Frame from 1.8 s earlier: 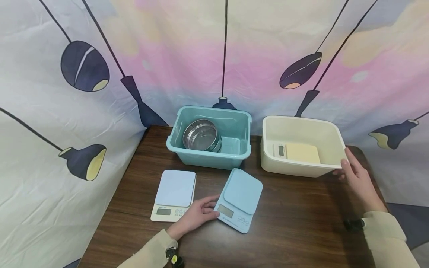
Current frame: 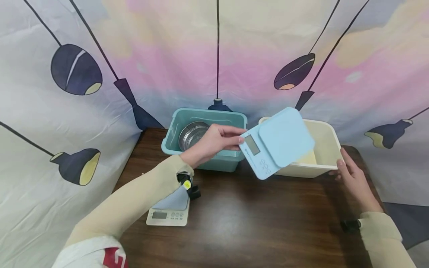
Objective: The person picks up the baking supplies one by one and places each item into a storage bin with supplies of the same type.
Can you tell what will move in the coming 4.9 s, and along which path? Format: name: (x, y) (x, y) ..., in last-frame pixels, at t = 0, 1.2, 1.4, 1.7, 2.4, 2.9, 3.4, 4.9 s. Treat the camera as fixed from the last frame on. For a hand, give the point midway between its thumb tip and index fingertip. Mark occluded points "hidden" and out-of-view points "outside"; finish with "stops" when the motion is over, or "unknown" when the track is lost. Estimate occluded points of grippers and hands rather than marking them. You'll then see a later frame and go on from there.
light blue kitchen scale: (277, 143) (301, 140) (301, 145) (301, 147) (302, 151) (300, 153) stops
left hand: (241, 136) (279, 126) (280, 130) (281, 132) (274, 138) (281, 134) (288, 136) (275, 152)

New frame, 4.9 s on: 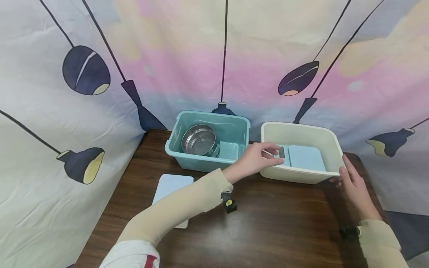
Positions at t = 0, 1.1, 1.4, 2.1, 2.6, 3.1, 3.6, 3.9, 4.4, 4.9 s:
left hand: (278, 156) (240, 181) (226, 183) (198, 190) (181, 186) (162, 183) (157, 193) (155, 199) (154, 201) (151, 204)

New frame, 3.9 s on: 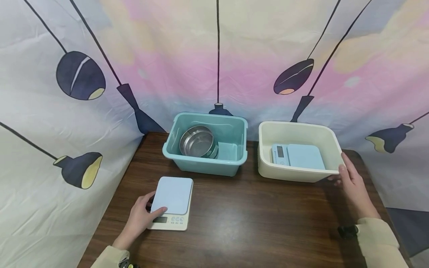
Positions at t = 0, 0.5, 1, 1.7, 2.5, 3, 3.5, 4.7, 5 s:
cream kitchen scale with pale lavender platform: (171, 203) (171, 203) (170, 203) (171, 201) (172, 200) (173, 198) (173, 198) (181, 199) (189, 201)
left hand: (154, 201) (153, 204) (150, 207) (150, 206) (148, 205) (149, 207) (149, 209) (153, 204) (160, 205)

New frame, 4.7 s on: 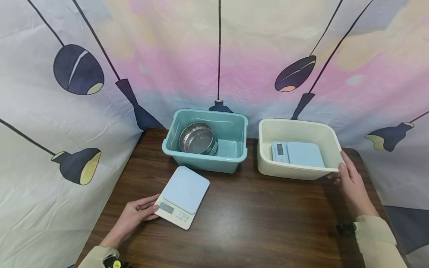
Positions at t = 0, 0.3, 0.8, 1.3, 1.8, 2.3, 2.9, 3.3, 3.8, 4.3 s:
cream kitchen scale with pale lavender platform: (182, 197) (190, 199) (205, 202) (221, 204) (238, 204) (253, 195) (274, 172) (283, 151) (291, 135) (298, 126)
left hand: (152, 200) (159, 202) (175, 202) (192, 202) (209, 200) (222, 190) (241, 165) (250, 145) (261, 128) (270, 118)

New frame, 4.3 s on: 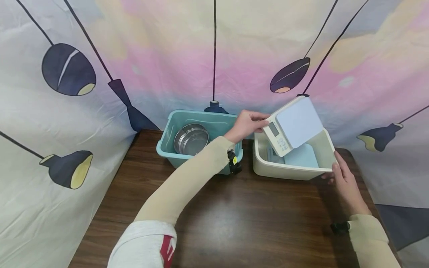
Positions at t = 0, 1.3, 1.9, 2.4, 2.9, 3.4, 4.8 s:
cream kitchen scale with pale lavender platform: (293, 127) (299, 147) (300, 150) (300, 151) stops
left hand: (265, 119) (279, 134) (277, 135) (275, 142) (282, 134) (285, 135) (255, 166)
right hand: (330, 158) (330, 158) (329, 158) (330, 158) (329, 158) (329, 158) (342, 174)

